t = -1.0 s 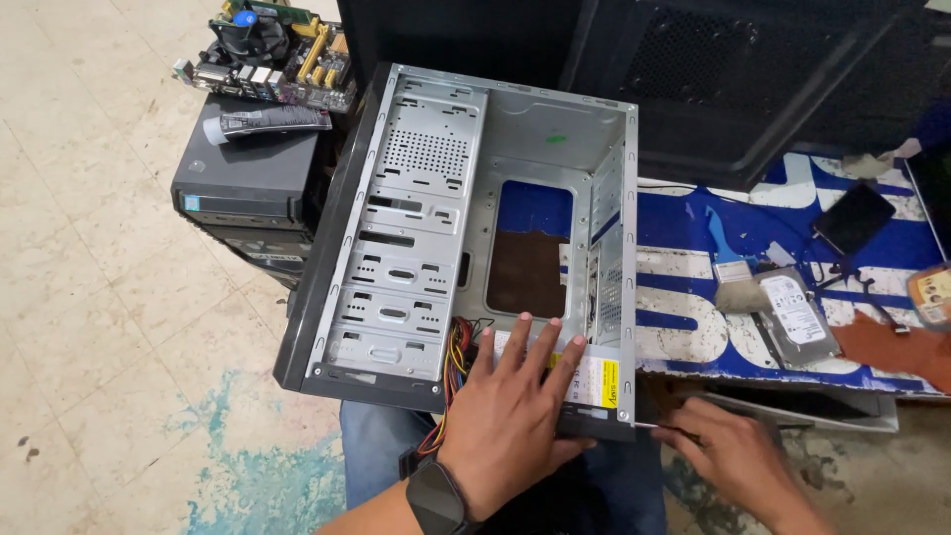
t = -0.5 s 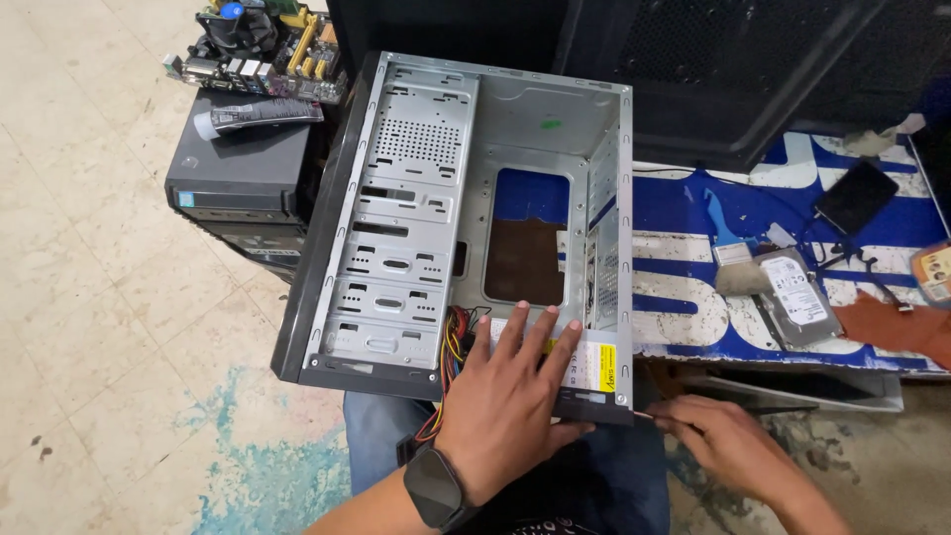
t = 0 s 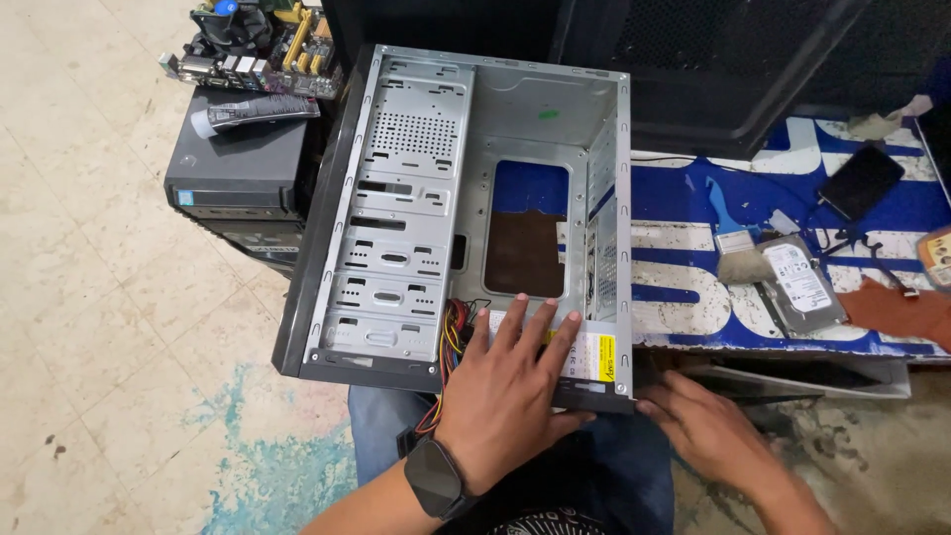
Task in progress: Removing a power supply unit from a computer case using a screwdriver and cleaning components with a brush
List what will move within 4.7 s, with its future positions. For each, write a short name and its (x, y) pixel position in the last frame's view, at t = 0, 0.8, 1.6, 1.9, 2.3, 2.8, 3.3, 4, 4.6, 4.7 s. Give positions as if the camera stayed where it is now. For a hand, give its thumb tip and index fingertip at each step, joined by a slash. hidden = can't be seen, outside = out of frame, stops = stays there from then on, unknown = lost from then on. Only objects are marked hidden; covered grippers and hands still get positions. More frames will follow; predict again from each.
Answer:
left hand: (591, 420)/(575, 313) (589, 423)/(574, 313) (589, 423)/(575, 315) (590, 424)/(574, 319) (608, 426)/(571, 316) (602, 420)/(570, 323) (601, 415)/(566, 321) (595, 413)/(560, 319) (606, 407)/(570, 318) (610, 406)/(575, 318)
right hand: (645, 411)/(637, 400) (606, 412)/(603, 383) (608, 406)/(599, 383) (599, 405)/(590, 383) (595, 401)/(587, 377) (590, 399)/(583, 376) (802, 275)/(799, 281) (907, 200)/(935, 191) (808, 257)/(799, 231) (811, 250)/(807, 220)

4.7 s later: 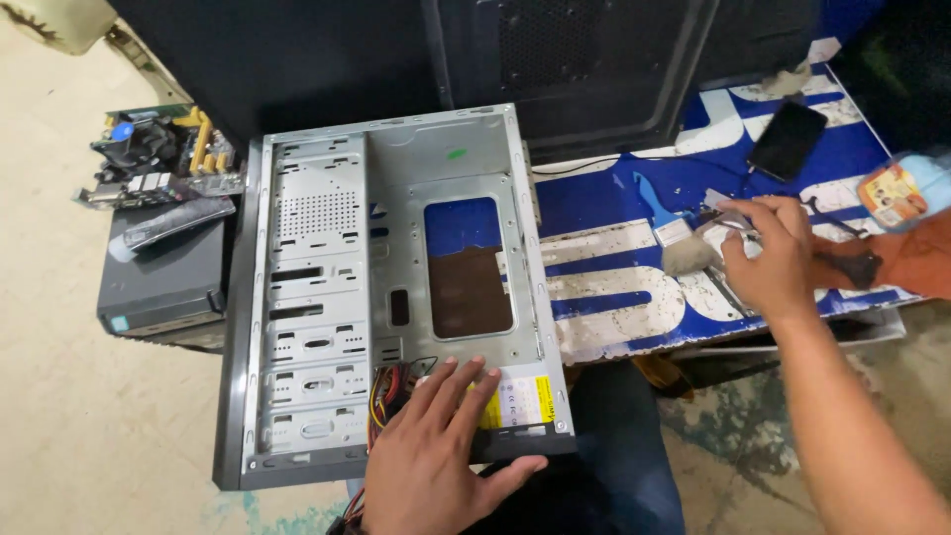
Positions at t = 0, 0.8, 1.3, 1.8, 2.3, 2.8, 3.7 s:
gray power supply with yellow label and cables: (495, 403) (480, 400) (465, 387) (469, 359) (459, 363) (458, 283) (559, 321)
dark-handled screwdriver: (829, 259) (757, 301) (757, 301) (757, 301) (757, 301) (757, 301) hidden
left hand: (544, 458)/(496, 372) (475, 474)/(455, 389) (464, 471)/(446, 386) (442, 417)/(442, 360) (396, 469)/(382, 405) (320, 469)/(300, 429) outside/(369, 451)
right hand: (732, 236)/(720, 208) (554, 446)/(585, 388) (544, 456)/(530, 396) (538, 400)/(580, 348) (463, 426)/(391, 316) (471, 346)/(406, 227) (610, 415)/(534, 331)

